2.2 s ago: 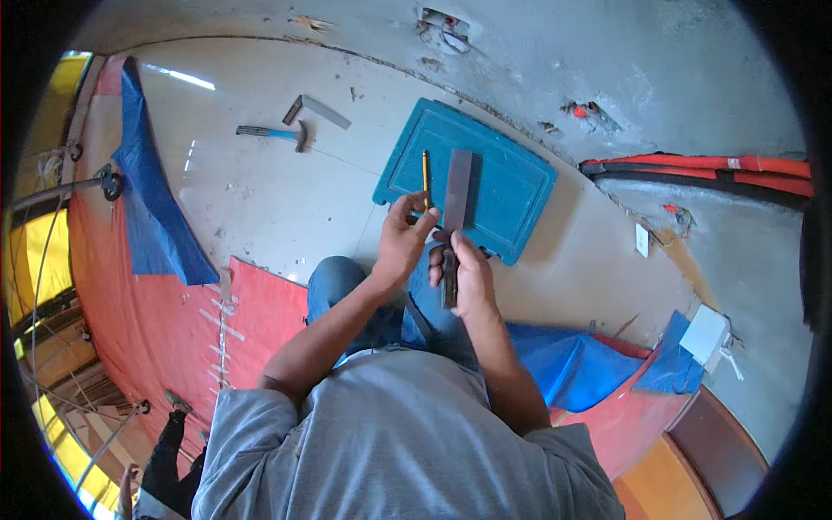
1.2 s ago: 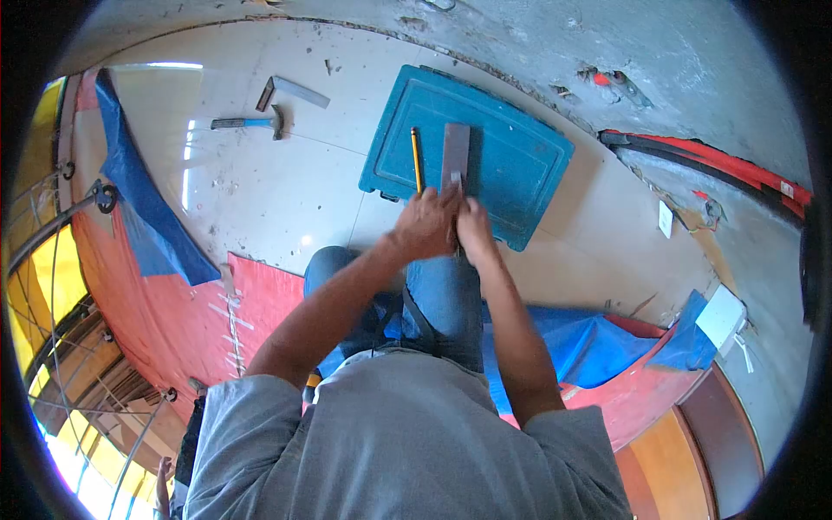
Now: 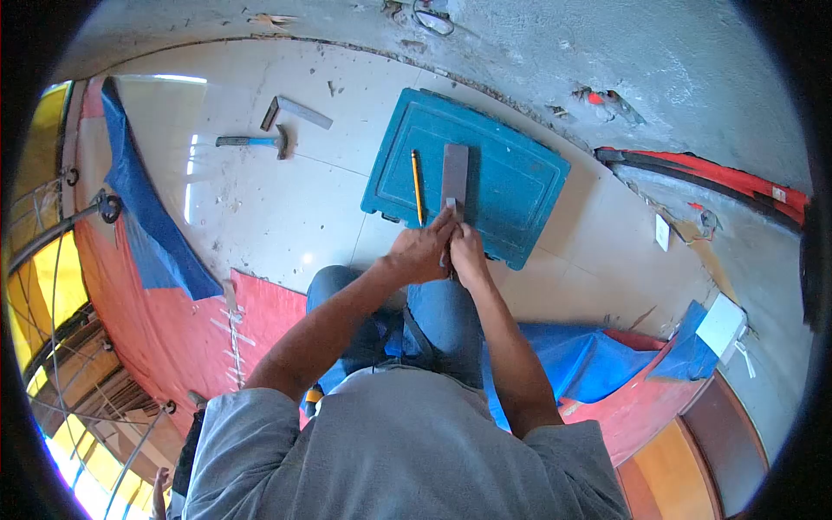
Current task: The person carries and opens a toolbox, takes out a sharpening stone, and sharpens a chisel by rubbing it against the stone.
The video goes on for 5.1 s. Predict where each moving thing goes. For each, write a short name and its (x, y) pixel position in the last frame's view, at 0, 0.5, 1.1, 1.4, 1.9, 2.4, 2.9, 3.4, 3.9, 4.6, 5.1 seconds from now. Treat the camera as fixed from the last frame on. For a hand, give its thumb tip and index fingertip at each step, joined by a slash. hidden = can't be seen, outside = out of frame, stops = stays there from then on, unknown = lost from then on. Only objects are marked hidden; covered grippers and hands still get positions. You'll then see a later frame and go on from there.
dark-handled steel chisel: (452, 238) (452, 217) (455, 200) (458, 192) (456, 193) (456, 221) (455, 236) (457, 216) (464, 194) (459, 229) (459, 205)
left hand: (447, 266)/(456, 215) (446, 250)/(455, 197) (447, 234)/(454, 176) (450, 222)/(459, 170) (448, 220)/(456, 167) (452, 243)/(458, 192) (451, 250)/(459, 202) (454, 244)/(459, 194) (460, 214)/(468, 166) (454, 248)/(463, 200) (451, 229)/(460, 178)
right hand: (457, 218)/(449, 222) (455, 196)/(448, 203) (456, 182)/(447, 189) (461, 178)/(449, 187) (455, 173)/(447, 183) (460, 199)/(451, 207) (461, 217)/(457, 221) (465, 201)/(460, 207) (467, 177)/(457, 185) (462, 213)/(457, 223) (461, 187)/(449, 194)

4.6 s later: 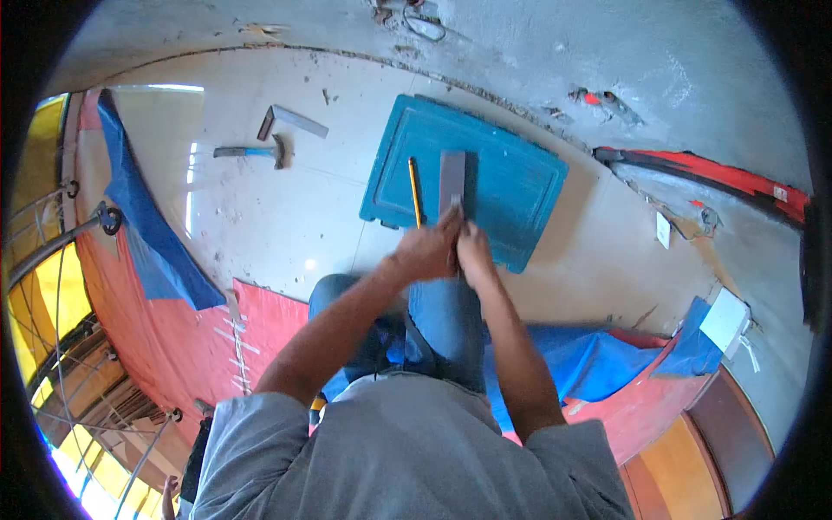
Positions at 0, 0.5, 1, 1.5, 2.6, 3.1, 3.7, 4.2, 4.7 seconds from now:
dark-handled steel chisel: (458, 235) (457, 211) (452, 194) (452, 211) (462, 202) (476, 190) (474, 228) (474, 190) (475, 209)
left hand: (453, 255)/(461, 207) (450, 236)/(457, 184) (446, 222)/(454, 168) (450, 238)/(453, 188) (458, 230)/(460, 179) (470, 213)/(481, 169) (455, 254)/(462, 212) (460, 210)/(462, 174) (456, 235)/(460, 196)
right hand: (460, 219)/(456, 229) (458, 193)/(447, 201) (456, 175)/(444, 185) (455, 193)/(447, 198) (465, 186)/(456, 195) (479, 173)/(465, 183) (473, 231)/(473, 213) (475, 194)/(472, 173) (477, 213)/(472, 194)

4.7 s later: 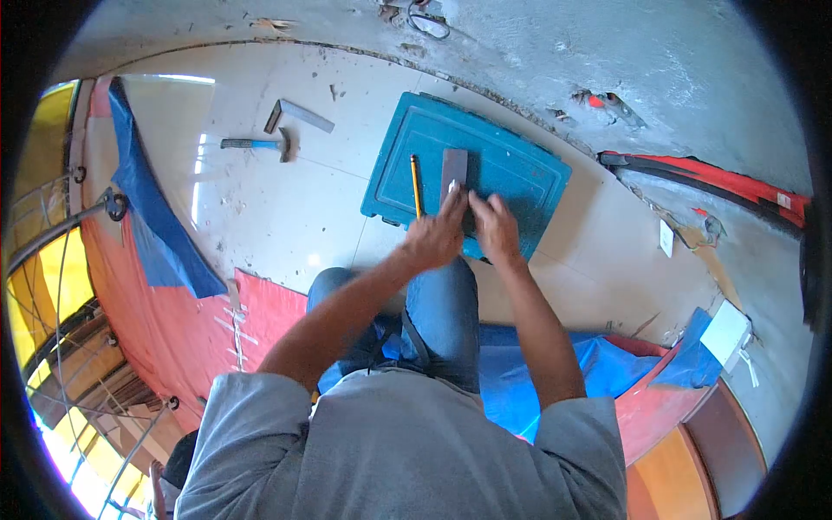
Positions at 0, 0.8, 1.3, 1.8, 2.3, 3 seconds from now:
dark-handled steel chisel: (476, 208) (477, 206) (476, 255) (483, 222) (479, 180) (484, 179)
left hand: (455, 233)/(460, 194) (450, 231)/(457, 189) (445, 272)/(455, 232) (458, 247)/(465, 209) (461, 198)/(468, 159) (461, 201)/(466, 168)
right hand: (478, 212)/(473, 193) (480, 210)/(472, 191) (478, 252)/(471, 235) (481, 229)/(475, 211) (478, 183)/(476, 160) (483, 184)/(481, 162)

